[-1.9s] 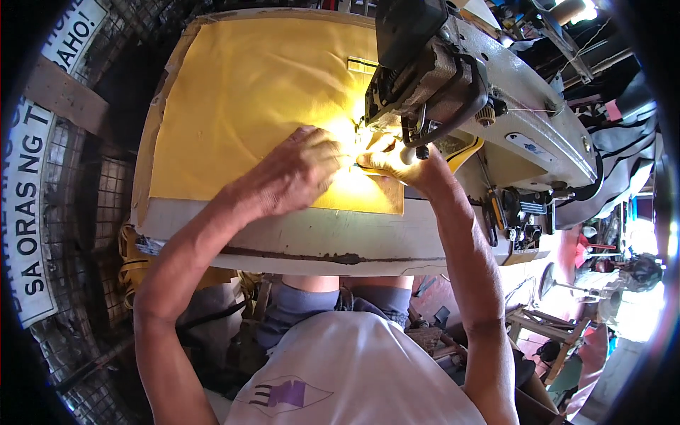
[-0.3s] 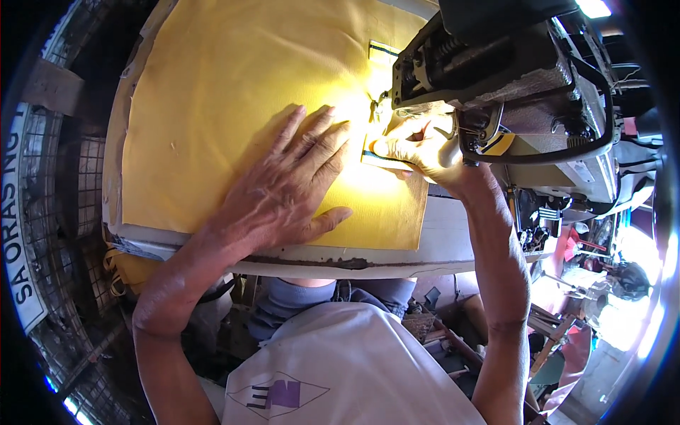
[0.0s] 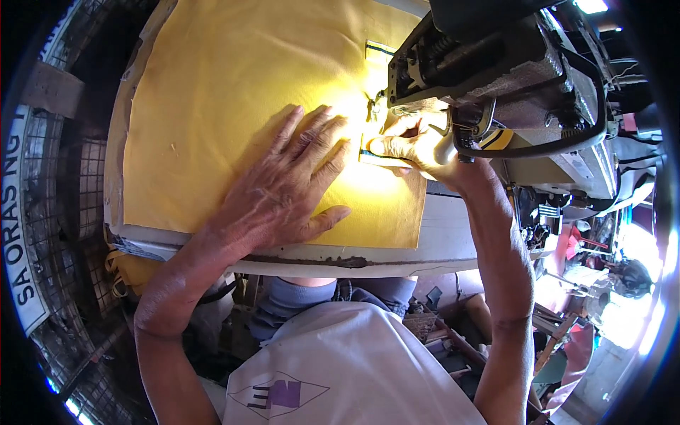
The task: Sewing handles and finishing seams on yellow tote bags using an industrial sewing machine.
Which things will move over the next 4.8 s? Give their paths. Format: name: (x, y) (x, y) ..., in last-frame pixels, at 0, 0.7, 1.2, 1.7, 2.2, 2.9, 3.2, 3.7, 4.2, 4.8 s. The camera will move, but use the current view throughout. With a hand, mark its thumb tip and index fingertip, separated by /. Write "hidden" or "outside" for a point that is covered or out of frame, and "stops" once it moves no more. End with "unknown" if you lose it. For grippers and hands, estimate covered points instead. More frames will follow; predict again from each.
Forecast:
yellow tote bag panel: (268, 122) (278, 114) (281, 113) (289, 114) (286, 119) (283, 118) stops
left hand: (348, 208)/(348, 145) (355, 194)/(363, 160) (349, 194)/(367, 157) (360, 204)/(364, 154) (357, 213)/(360, 156) (361, 213)/(359, 155) (363, 214)/(360, 155) unknown
right hand: (386, 152)/(388, 139) (388, 142)/(397, 128) (413, 149)/(429, 150) (399, 128)/(401, 122) (389, 136)/(398, 132) (395, 137)/(388, 118) (385, 154)/(381, 114) (381, 153)/(380, 109) (381, 138)/(378, 111) (407, 118)/(402, 106)

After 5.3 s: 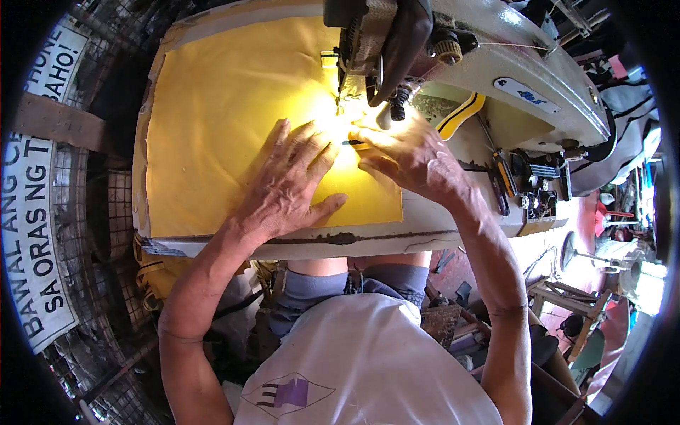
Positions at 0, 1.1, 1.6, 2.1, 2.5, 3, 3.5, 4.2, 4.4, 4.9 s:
yellow tote bag panel: (266, 125) (272, 112) (270, 113) (270, 113) (270, 114) (274, 113) stops
right hand: (379, 153)/(379, 136) (367, 128)/(369, 122) (363, 130)/(372, 119) (370, 133)/(366, 119) (367, 130)/(369, 118) (365, 120)/(368, 115) (385, 133)/(385, 126) (521, 176)/(528, 165) (520, 175)/(527, 165) (488, 174)/(507, 152)

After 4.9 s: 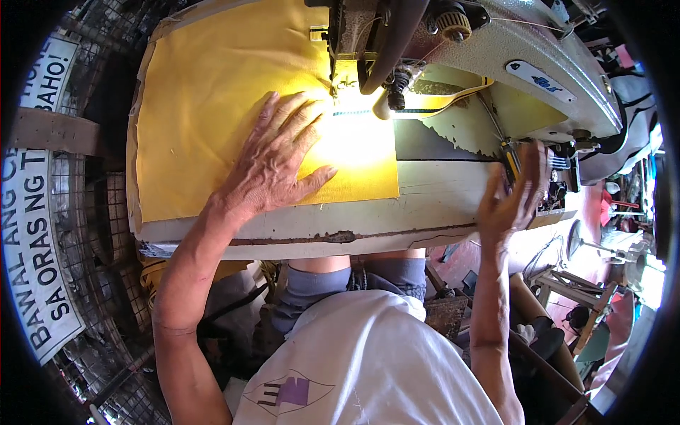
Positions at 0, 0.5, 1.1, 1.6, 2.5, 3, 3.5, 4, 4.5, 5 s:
yellow tote bag panel: (263, 104) (262, 98) (255, 89) (254, 90) (257, 91) (284, 175) (286, 176) (291, 172) (293, 155) (292, 155)
yellow handle strap with black stripe: (463, 93) (451, 95) (441, 85) (441, 85) (441, 85) outside outside (246, 11) outside outside
black sewing machine handwheel: (622, 125) (622, 125) (622, 125) (622, 125) (622, 125) (622, 125) (622, 125) (616, 104) (616, 111) (620, 114)
left hand: (333, 165)/(327, 114) (330, 158)/(325, 106) (323, 146)/(325, 93) (322, 145)/(323, 92) (322, 140)/(320, 93) (364, 150)/(322, 110) (355, 159)/(325, 113) (353, 159)/(327, 108) (334, 145)/(321, 102) (330, 138)/(321, 92)
right hand: (497, 165)/(517, 142) (375, 139)/(366, 121) (636, 109)/(631, 88) (619, 143)/(627, 135) (619, 147)/(607, 135) (612, 142)/(607, 128) (608, 137)/(611, 127) (610, 71)/(609, 67) (610, 73)/(608, 75) (612, 103)/(607, 85)

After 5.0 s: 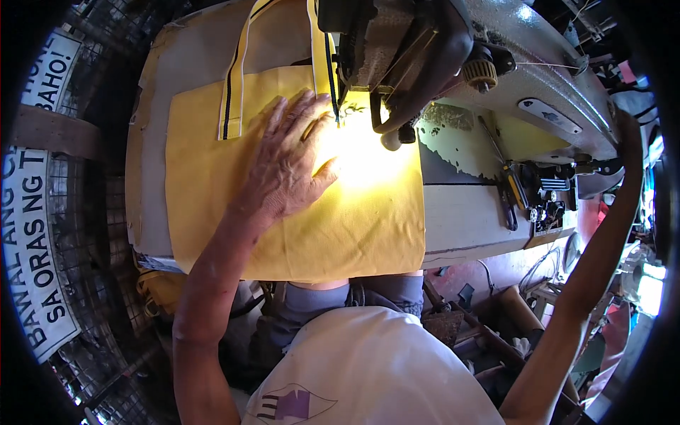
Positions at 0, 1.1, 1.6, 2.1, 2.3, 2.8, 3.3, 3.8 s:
yellow tote bag panel: (295, 175) (282, 182) (254, 181) (274, 158) (263, 164) (288, 140) (319, 180) (361, 193)
yellow handle strap with black stripe: (266, 5) outside outside outside outside outside (146, 129) (161, 209)
black sewing machine handwheel: (620, 133) (627, 158) stops
left hand: (334, 159)/(327, 112) (237, 265)/(221, 250) (174, 238)/(182, 223) (275, 241)/(269, 209) (263, 231)/(266, 214) (271, 178)/(264, 157) (370, 232)/(361, 222) (331, 169)/(327, 140)
right hand: (613, 121)/(609, 103) (391, 265)/(378, 252) (411, 207)/(414, 198) (406, 183)/(412, 157) (404, 200)/(415, 162) (388, 169)/(405, 156) (409, 200)/(443, 159) (394, 182)/(393, 155)

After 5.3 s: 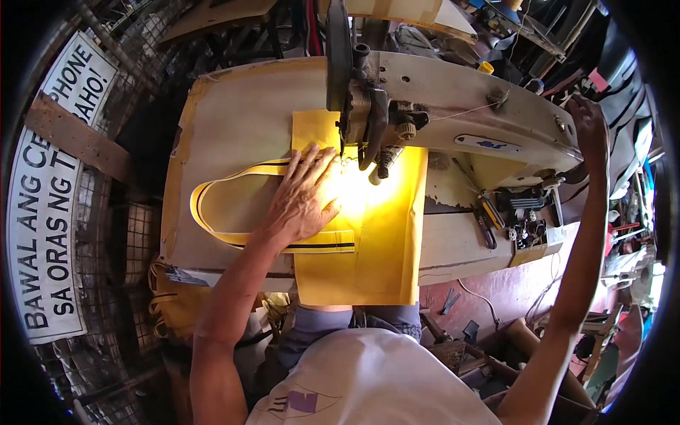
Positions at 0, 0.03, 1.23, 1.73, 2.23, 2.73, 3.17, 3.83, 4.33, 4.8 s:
yellow tote bag panel: (356, 212) (356, 212) (380, 180) (371, 171) (361, 174) (353, 169) (356, 170) (354, 169) (358, 166) (300, 165)
yellow handle strap with black stripe: (198, 202) (197, 202) (319, 297) (371, 310) (383, 308) (375, 297) (375, 303) (375, 299) (379, 304) (455, 238)
left hand: (340, 199)/(335, 162) (340, 199)/(335, 161) (352, 222)/(322, 189) (336, 203)/(331, 168) (346, 218)/(337, 174) (340, 212)/(334, 171) (338, 210)/(332, 167) (336, 208)/(333, 165) (335, 208)/(333, 166) (361, 231)/(331, 190)
right hand: (576, 110)/(576, 102) (575, 104)/(576, 97) (469, 186)/(478, 165) (427, 177)/(429, 158) (369, 228)/(366, 203) (383, 234)/(378, 197) (599, 119)/(596, 106) (595, 170)/(598, 163) (579, 127)/(577, 116) (521, 185)/(530, 169)

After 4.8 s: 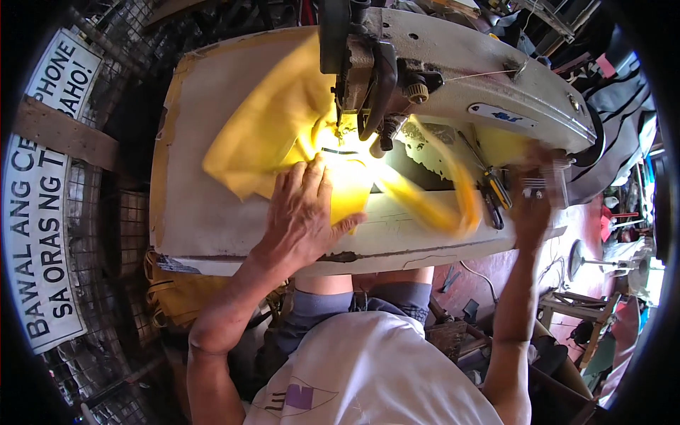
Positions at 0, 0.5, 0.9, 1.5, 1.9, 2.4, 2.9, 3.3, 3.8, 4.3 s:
yellow tote bag panel: (292, 138) (299, 144) (299, 140) (300, 142) (295, 143) (295, 139) (294, 132) (295, 128) stops
yellow handle strap with black stripe: (463, 218) (467, 136) (467, 136) (464, 137) (463, 136) (471, 137) (459, 132) stops
left hand: (361, 209)/(327, 164) (332, 184)/(327, 146) (335, 194)/(326, 146) (334, 196)/(324, 146) (333, 197)/(324, 145) (335, 200)/(329, 154) (336, 189)/(331, 142) (332, 182)/(328, 137) stops
right hand: (532, 164)/(542, 147) (580, 144)/(587, 139) (596, 111)/(596, 98) (592, 107)/(590, 95) (597, 129)/(600, 115) (373, 208)/(369, 183) (358, 184)/(358, 158) (514, 191)/(526, 172) (516, 204)/(534, 186) (516, 204)/(520, 190)

